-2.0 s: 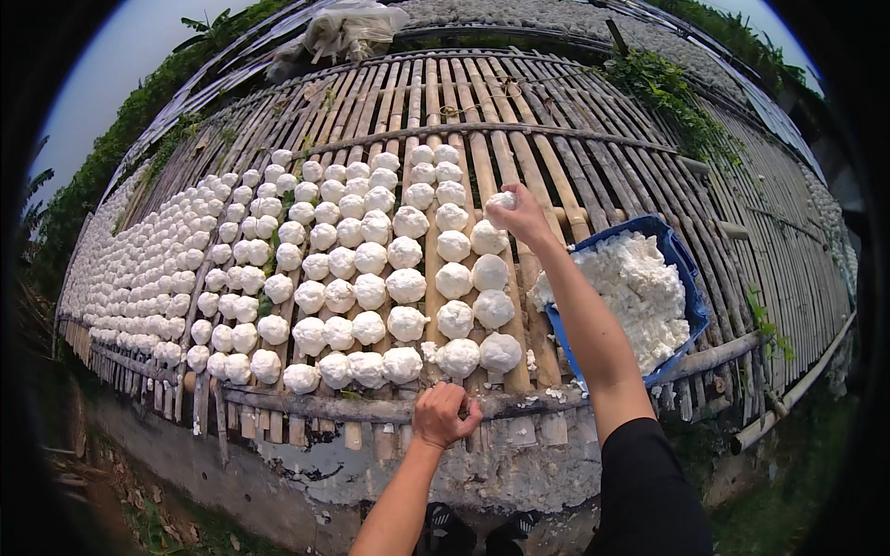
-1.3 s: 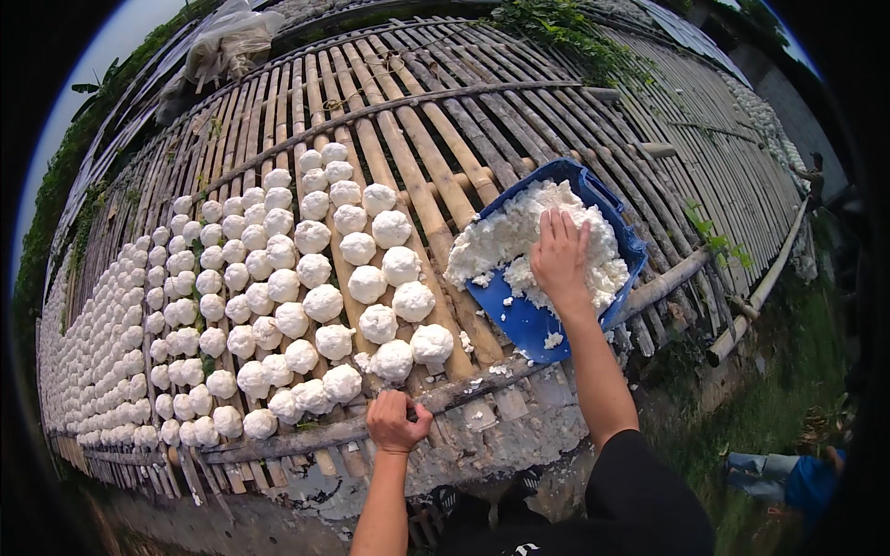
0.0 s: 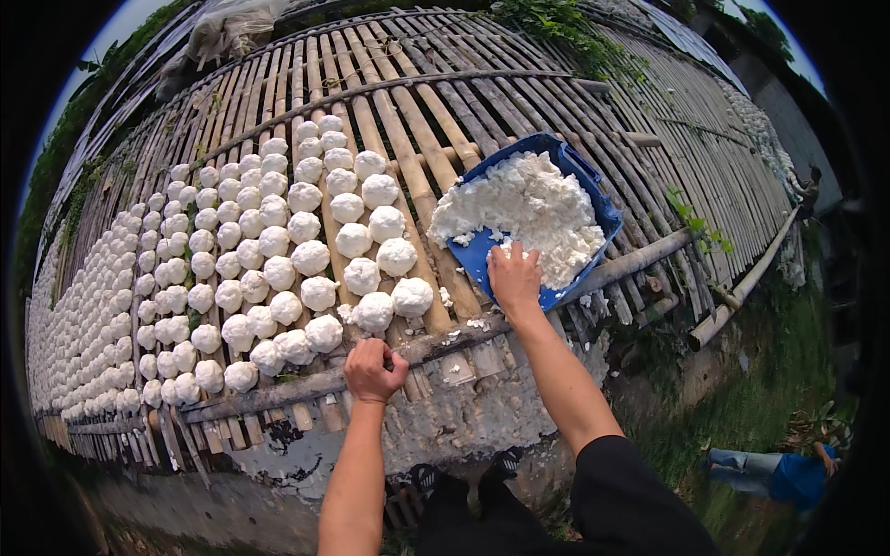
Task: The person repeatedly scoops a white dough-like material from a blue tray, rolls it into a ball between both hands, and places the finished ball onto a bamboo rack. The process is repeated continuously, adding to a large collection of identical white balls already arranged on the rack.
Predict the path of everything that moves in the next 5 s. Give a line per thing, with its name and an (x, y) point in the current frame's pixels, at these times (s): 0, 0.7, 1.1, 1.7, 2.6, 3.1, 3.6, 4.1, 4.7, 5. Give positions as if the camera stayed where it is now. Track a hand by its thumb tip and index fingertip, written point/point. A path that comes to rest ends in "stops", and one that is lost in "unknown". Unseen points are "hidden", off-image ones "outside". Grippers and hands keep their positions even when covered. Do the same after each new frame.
white dough ball: (512, 254) (471, 498) (490, 529) (509, 546) (515, 543) (515, 540) (514, 547) stops
left hand: (395, 355)/(384, 360) (439, 447)/(486, 445) (456, 494)/(480, 471) (465, 523)/(497, 489) (481, 517)/(493, 478) (476, 505)/(512, 488) (483, 503)/(524, 496) (481, 517)/(514, 500) (480, 504)/(515, 497) (495, 507)/(528, 494)
right hand: (488, 269)/(496, 251) (472, 512)/(451, 483) (476, 537)/(477, 518) (492, 555)/(499, 535) (491, 553)/(503, 528) (499, 550)/(502, 535) outside/(506, 550) outside/(514, 539) outside (504, 553)/(508, 545)

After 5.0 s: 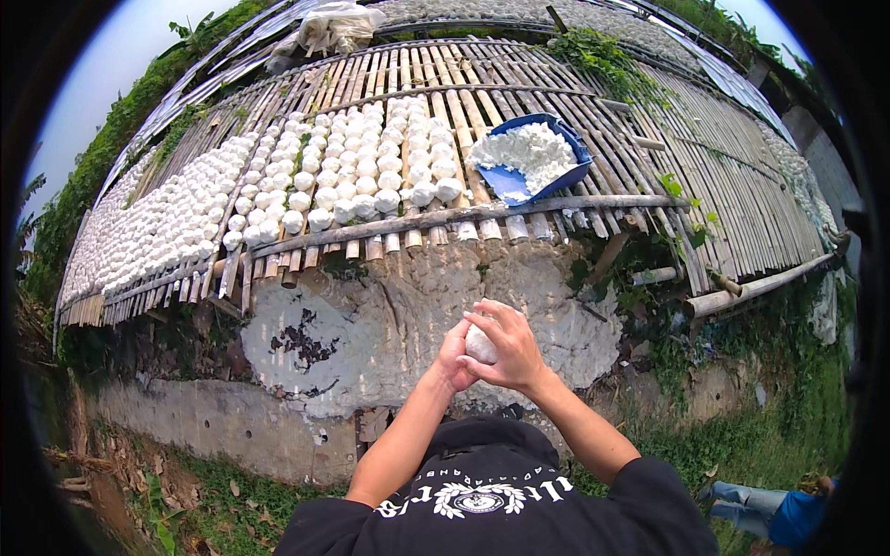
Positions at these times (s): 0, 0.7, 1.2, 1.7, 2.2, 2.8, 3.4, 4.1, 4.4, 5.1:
white dough ball: (481, 343) (478, 333) (510, 318) (460, 137) (437, 123) stops
left hand: (472, 314)/(502, 316) (463, 310)/(491, 311) (440, 230)/(438, 229) (436, 231)/(427, 232) (437, 238)/(429, 237) (431, 236)/(424, 235) stops
right hand: (469, 341)/(473, 318) (469, 349)/(464, 315) (514, 309)/(512, 301) (453, 132)/(458, 128) (427, 120)/(437, 114) (497, 156)/(511, 141) (505, 172)/(507, 163) (516, 201)/(525, 194) (507, 200)/(537, 192) (500, 194)/(531, 189)

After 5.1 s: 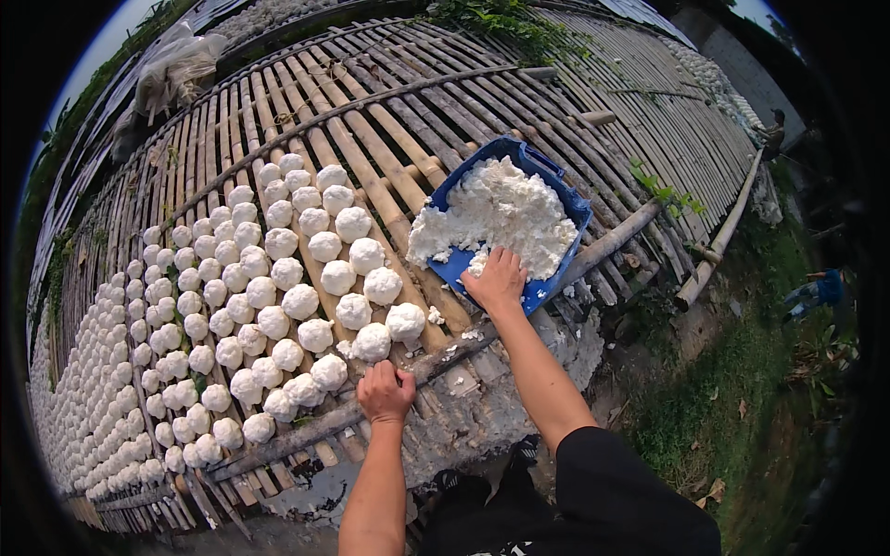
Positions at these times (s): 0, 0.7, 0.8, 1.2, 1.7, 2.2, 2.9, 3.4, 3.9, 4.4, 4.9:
white dough ball: (485, 263) (479, 262) (477, 262) (468, 268) (493, 282) (505, 520) (504, 523) (520, 534) (529, 521) stops
left hand: (400, 371)/(392, 376) (402, 372)/(394, 376) (401, 372)/(393, 376) (400, 372)/(392, 376) (402, 360)/(389, 361) (465, 501)/(497, 484) (462, 528)/(488, 501) (482, 516)/(527, 497) (495, 535)/(498, 498) (490, 518)/(509, 488) (488, 514)/(522, 486)
right hand: (464, 276)/(500, 251) (456, 264)/(501, 243) (454, 261)/(496, 239) (455, 280)/(454, 253) (492, 251)/(480, 251) (509, 532)/(503, 517) (515, 540)/(524, 493) (532, 549)/(529, 522) (528, 539)/(531, 506) (523, 548)/(524, 526) (528, 552)/(525, 535)

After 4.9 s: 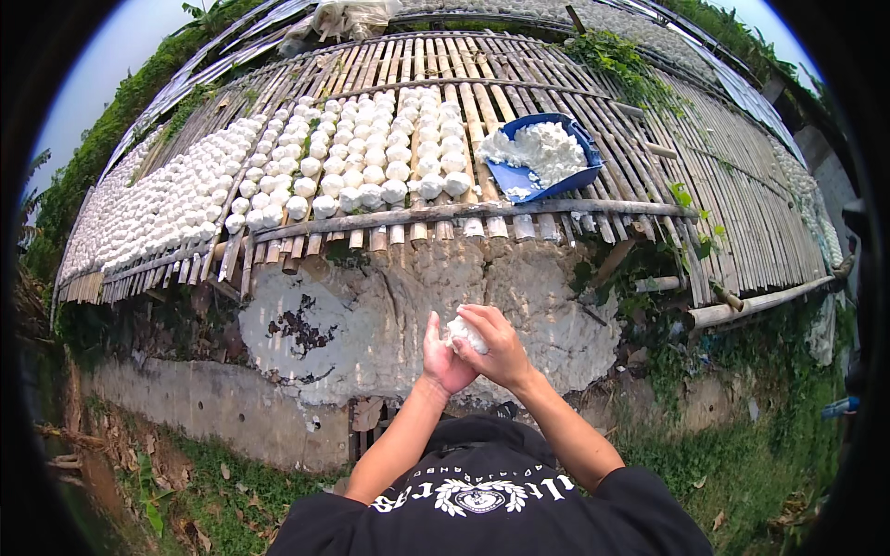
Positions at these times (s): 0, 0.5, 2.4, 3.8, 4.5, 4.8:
white dough ball: (467, 334) (468, 333) (471, 331) (513, 326) (474, 120) (452, 85)
left hand: (442, 313)/(480, 308) (453, 307)/(488, 303) (442, 297)/(496, 297) (464, 242)/(460, 247) (456, 221)/(448, 226) (460, 230)/(452, 232)
right hand: (454, 348)/(460, 310) (459, 346)/(465, 309) (451, 347)/(457, 305) (523, 315)/(517, 305) (469, 110)/(476, 112) (443, 90)/(456, 82)

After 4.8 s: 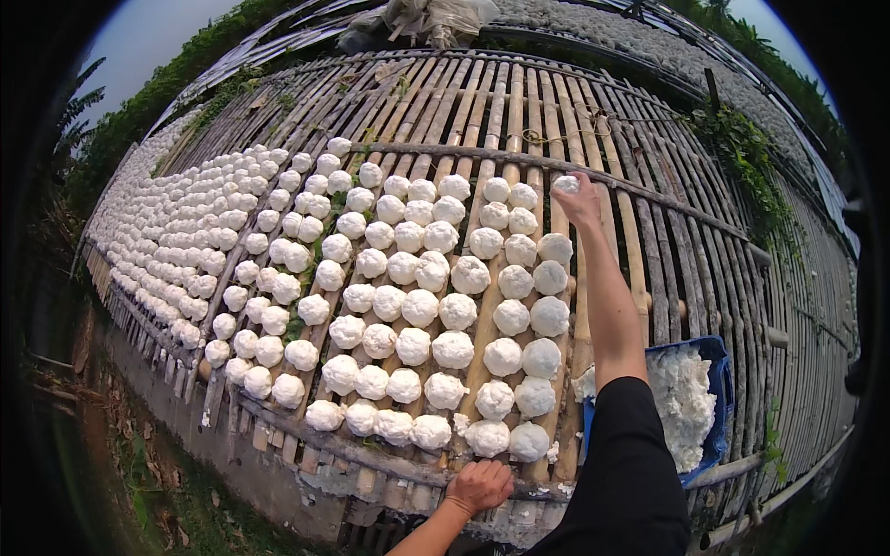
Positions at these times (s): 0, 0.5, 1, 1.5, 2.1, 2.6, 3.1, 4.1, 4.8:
white dough ball: (566, 188) (556, 224) stops
white dough ball: hidden hidden hidden hidden hidden (629, 413) (616, 444) outside outside
left hand: (510, 480)/(499, 480) (507, 475)/(498, 476) (501, 465)/(492, 465) (506, 460)/(496, 460) (505, 462)/(495, 462) (506, 463)/(496, 462) (507, 462)/(496, 462) outside outside
right hand: (550, 195)/(572, 180) (678, 301)/(690, 283) (642, 373)/(657, 361) (615, 444)/(645, 423) (593, 441)/(620, 420) (621, 428)/(641, 400) (587, 448)/(607, 433) outside outside

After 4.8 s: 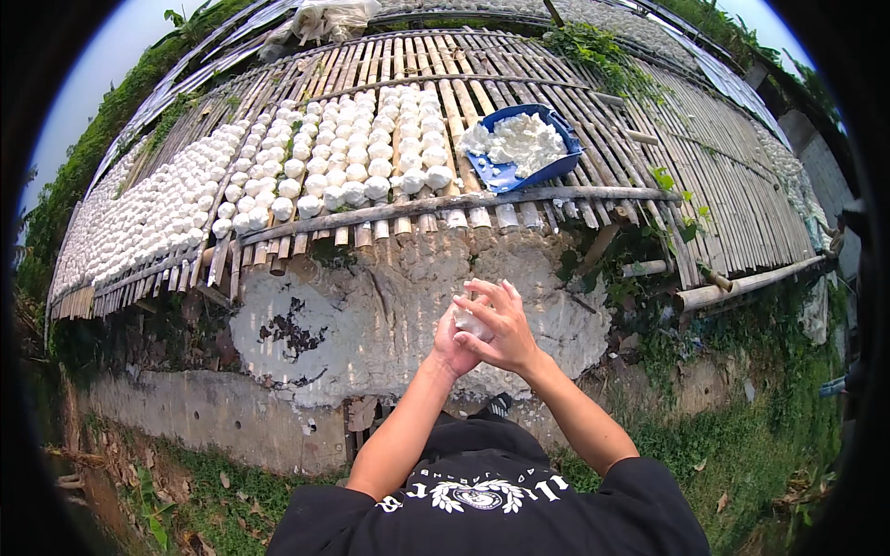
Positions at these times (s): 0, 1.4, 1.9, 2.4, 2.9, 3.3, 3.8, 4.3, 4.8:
white dough ball: (473, 322) (471, 298) (478, 301) (480, 293) (479, 302) (476, 299) (474, 283) (477, 287) (512, 340)
left hand: (453, 293)/(489, 288) (443, 276)/(483, 273) (459, 274)/(495, 273) (445, 274)/(486, 266) (447, 270)/(499, 267) (458, 269)/(494, 268) (446, 261)/(487, 257) (461, 259)/(498, 262) (447, 224)/(437, 233)
right hand: (466, 327)/(465, 295) (460, 305)/(470, 276) (460, 298)/(467, 269) (466, 295)/(475, 266) (460, 292)/(472, 270) (458, 300)/(467, 272) (457, 293)/(468, 264) (461, 298)/(461, 266) (527, 329)/(519, 325)

